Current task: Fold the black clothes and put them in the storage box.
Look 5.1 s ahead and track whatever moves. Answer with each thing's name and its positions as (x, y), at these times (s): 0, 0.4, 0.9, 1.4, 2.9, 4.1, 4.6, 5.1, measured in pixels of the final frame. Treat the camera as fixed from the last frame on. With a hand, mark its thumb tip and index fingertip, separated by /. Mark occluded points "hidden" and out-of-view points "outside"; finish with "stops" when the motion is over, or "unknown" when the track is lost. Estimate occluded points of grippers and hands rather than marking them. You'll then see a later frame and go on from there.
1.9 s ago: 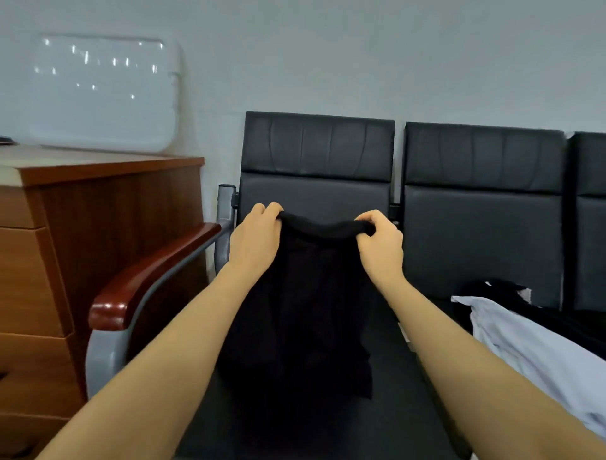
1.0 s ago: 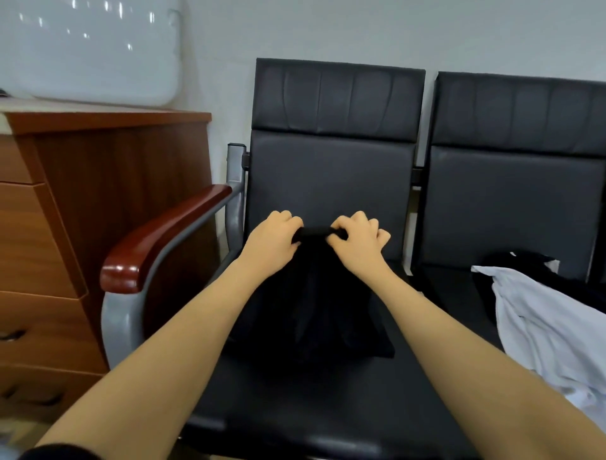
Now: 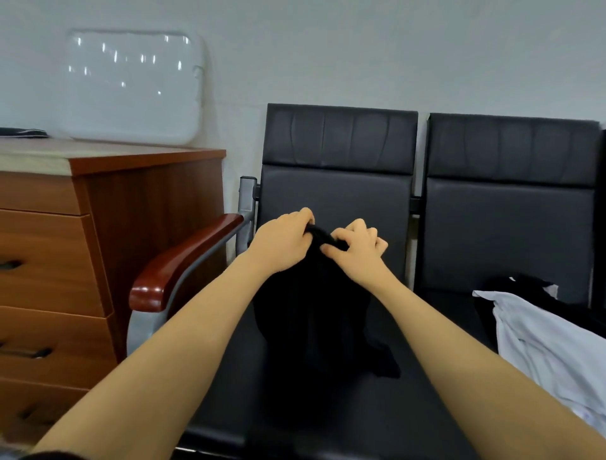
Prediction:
black garment: (317, 313) (319, 318) (315, 333) (331, 317) (307, 320) (303, 325) (302, 326) (314, 311)
left hand: (312, 231)/(309, 220) (289, 246)/(300, 234) (287, 233)/(287, 232) (333, 247)/(326, 257) (325, 225)/(301, 239) (286, 241)/(282, 240) (280, 223)/(293, 212) (241, 172)/(250, 165)
right hand: (321, 242)/(328, 247) (339, 242)/(345, 254) (354, 260)/(345, 249) (359, 234)/(347, 232) (343, 227)/(343, 226) (317, 241)/(319, 252) (337, 238)/(323, 243) (410, 198)/(395, 183)

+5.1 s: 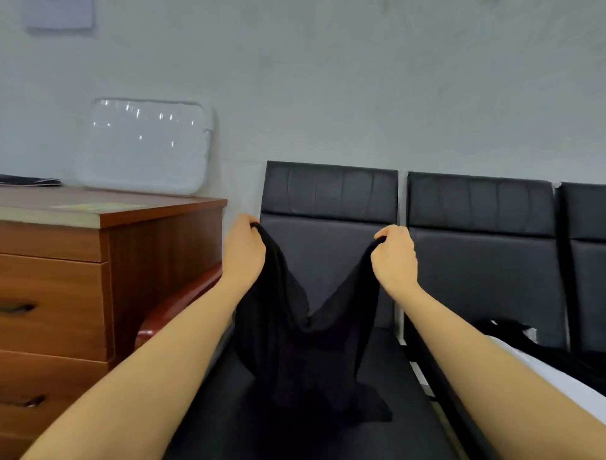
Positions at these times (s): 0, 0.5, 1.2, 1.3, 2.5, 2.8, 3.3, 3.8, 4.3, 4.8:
black garment: (310, 351) (321, 326) (315, 328) (315, 329) (313, 334) (312, 331) (339, 317) (317, 382) (314, 410) (315, 390)
left hand: (248, 225)/(255, 219) (240, 175)/(248, 167) (230, 214)/(231, 203) (229, 218)/(231, 202) (233, 233)/(236, 230) (232, 226)/(238, 221) (251, 170)/(241, 181) (244, 259)/(237, 261) (252, 316)/(255, 315) (262, 302)/(265, 294)
right hand: (391, 248)/(378, 235) (420, 202)/(401, 184) (412, 216)/(410, 213) (417, 217)/(412, 215) (392, 239)/(399, 243) (401, 228)/(403, 229) (440, 169)/(438, 174) (394, 246)/(398, 255) (361, 312)/(368, 307) (372, 297)/(370, 291)

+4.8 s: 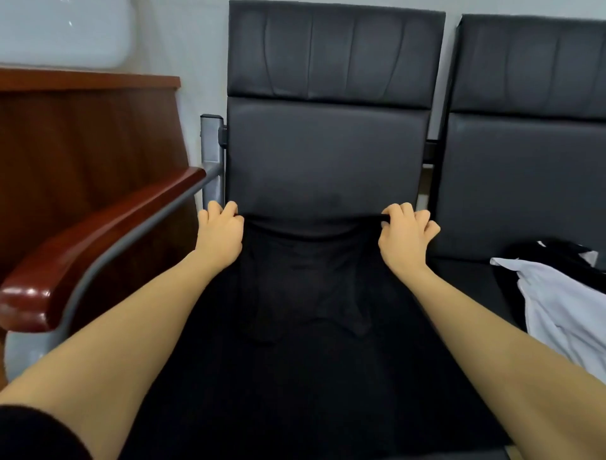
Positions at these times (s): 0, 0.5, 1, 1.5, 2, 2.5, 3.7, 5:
black garment: (308, 341) (318, 345) (325, 375) (301, 351) (284, 341) (302, 355) (309, 345) (338, 344)
left hand: (232, 232)/(238, 220) (216, 268)/(232, 239) (228, 368)/(225, 380) (265, 364)/(251, 328) (189, 332)/(165, 317) (192, 349)/(203, 337) (177, 328)/(172, 319) (302, 340)/(309, 333)
right hand: (390, 222)/(387, 212) (413, 253)/(393, 244) (437, 322)/(434, 348) (317, 349)/(326, 319) (314, 319)/(315, 307) (201, 380)/(205, 350) (269, 327)/(261, 316) (390, 336)/(407, 330)

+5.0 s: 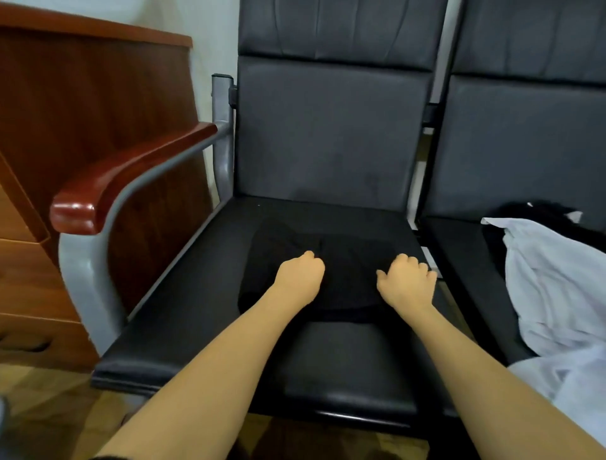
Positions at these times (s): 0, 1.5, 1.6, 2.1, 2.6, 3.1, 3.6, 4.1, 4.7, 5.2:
black garment: (336, 277) (340, 274) (337, 274) (336, 276) (376, 275) (354, 268) (330, 258) (323, 263) (317, 261) (317, 277)
left hand: (305, 269)/(311, 265) (306, 268)/(316, 234) (305, 271)/(317, 239) (300, 253)/(304, 251) (403, 225)/(394, 239) (345, 259)/(334, 238) (330, 262)/(318, 256) (328, 270)/(320, 268) (288, 242)/(266, 238) (285, 264)/(273, 243)
right hand: (382, 270)/(398, 267) (391, 252)/(387, 234) (370, 250)/(358, 235) (359, 265)/(369, 249) (433, 238)/(419, 233) (368, 256)/(362, 253) (353, 274)/(354, 273) (354, 255)/(377, 279) (359, 249)/(380, 251) (355, 246)/(367, 242)

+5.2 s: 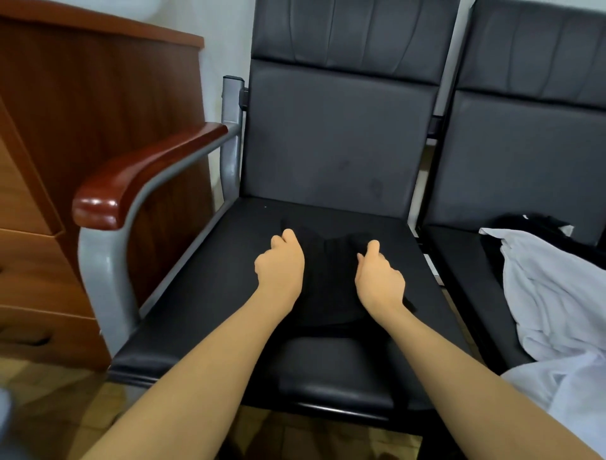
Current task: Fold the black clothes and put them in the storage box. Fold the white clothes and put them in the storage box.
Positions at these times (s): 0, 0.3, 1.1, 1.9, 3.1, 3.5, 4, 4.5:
black garment: (329, 280) (297, 279) outside outside hidden hidden hidden hidden
white garment: (557, 299) (557, 299) (557, 299) (557, 299) (557, 299) (557, 299) (557, 299) outside
left hand: (292, 266)/(282, 245) (262, 254)/(249, 236) outside outside outside (217, 212)/(225, 215) (487, 234)/(491, 239) (537, 269)/(546, 253)
right hand: (362, 251)/(373, 247) (339, 237)/(351, 235) outside outside outside (281, 214)/(270, 217) (538, 257)/(526, 255) (577, 270)/(574, 266)

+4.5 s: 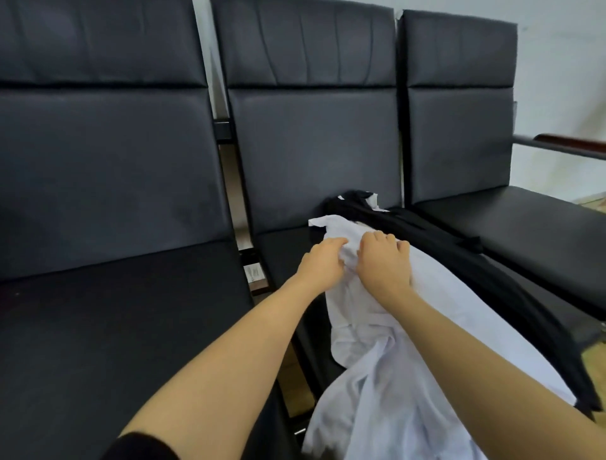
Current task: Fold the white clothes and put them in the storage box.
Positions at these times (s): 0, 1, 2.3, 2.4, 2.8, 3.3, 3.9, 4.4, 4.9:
white garment: (436, 308) (203, 375) (108, 369) (109, 357) (83, 372) (34, 414) (60, 397) (41, 397) (47, 398)
left hand: (340, 257)/(345, 237) (151, 201)/(169, 188) (54, 363)/(69, 348) (51, 352)/(67, 333) (41, 358)/(60, 345) (103, 356)/(108, 337) (22, 358)/(47, 335) (75, 391)/(85, 388) (82, 388)/(85, 382)
right hand: (366, 248)/(365, 244) (198, 198)/(211, 204) (84, 364)/(97, 332) (69, 368)/(92, 326) (107, 353)/(121, 345) (113, 312)/(113, 319) (102, 381)/(89, 359) (91, 341)/(84, 333) (134, 343)/(143, 325)

